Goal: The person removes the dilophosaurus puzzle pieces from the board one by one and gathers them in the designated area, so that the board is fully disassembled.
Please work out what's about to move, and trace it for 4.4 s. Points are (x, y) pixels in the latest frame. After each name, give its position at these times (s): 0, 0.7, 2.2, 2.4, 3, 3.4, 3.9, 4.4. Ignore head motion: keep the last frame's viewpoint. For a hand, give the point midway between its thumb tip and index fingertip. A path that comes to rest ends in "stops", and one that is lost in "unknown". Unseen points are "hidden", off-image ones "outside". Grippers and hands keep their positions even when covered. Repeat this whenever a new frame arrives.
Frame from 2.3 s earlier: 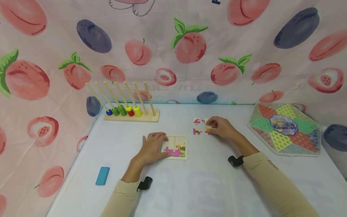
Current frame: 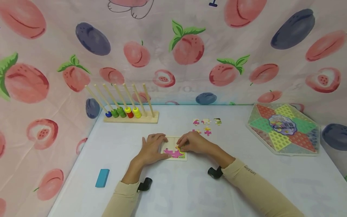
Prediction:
yellow and green jigsaw piece: (180, 148) (180, 148) (209, 122) (215, 123) (218, 130) stops
right hand: (180, 150) (179, 151) (206, 124) (212, 125) (219, 131) stops

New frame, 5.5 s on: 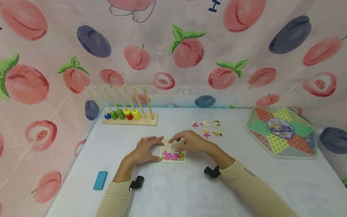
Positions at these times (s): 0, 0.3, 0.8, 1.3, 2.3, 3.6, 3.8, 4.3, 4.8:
pink corner jigsaw piece with green edge: (166, 156) (166, 156) (166, 156) (167, 155) (168, 156) (197, 146) stops
right hand: (173, 147) (170, 153) (170, 155) (169, 156) (169, 158) (197, 145) (196, 145) (196, 144) (191, 142)

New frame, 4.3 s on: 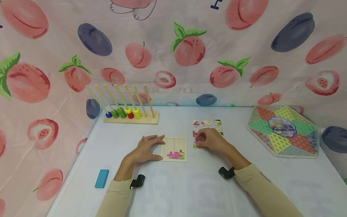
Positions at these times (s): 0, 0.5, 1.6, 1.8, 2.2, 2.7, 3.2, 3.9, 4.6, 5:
mostly pink jigsaw piece: (174, 155) (174, 155) (174, 155) (174, 155) (173, 156) (173, 156) (174, 154) (201, 139) (208, 143) (208, 143)
right hand: (197, 143) (192, 141) (174, 156) (175, 156) (176, 157) (175, 157) (175, 156) (197, 141) (211, 144) (211, 145)

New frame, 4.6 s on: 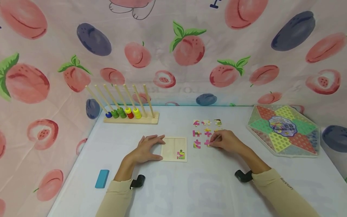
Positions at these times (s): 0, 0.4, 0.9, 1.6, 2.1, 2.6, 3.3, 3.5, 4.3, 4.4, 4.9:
green and pink corner jigsaw piece: (181, 155) (181, 155) (181, 155) (181, 155) (181, 155) (181, 156) (182, 154) (182, 154) (208, 131) (213, 132) (223, 143)
right hand: (211, 144) (211, 145) (208, 143) (187, 143) (182, 156) (182, 156) (182, 155) (181, 156) (206, 132) (210, 131) (222, 141)

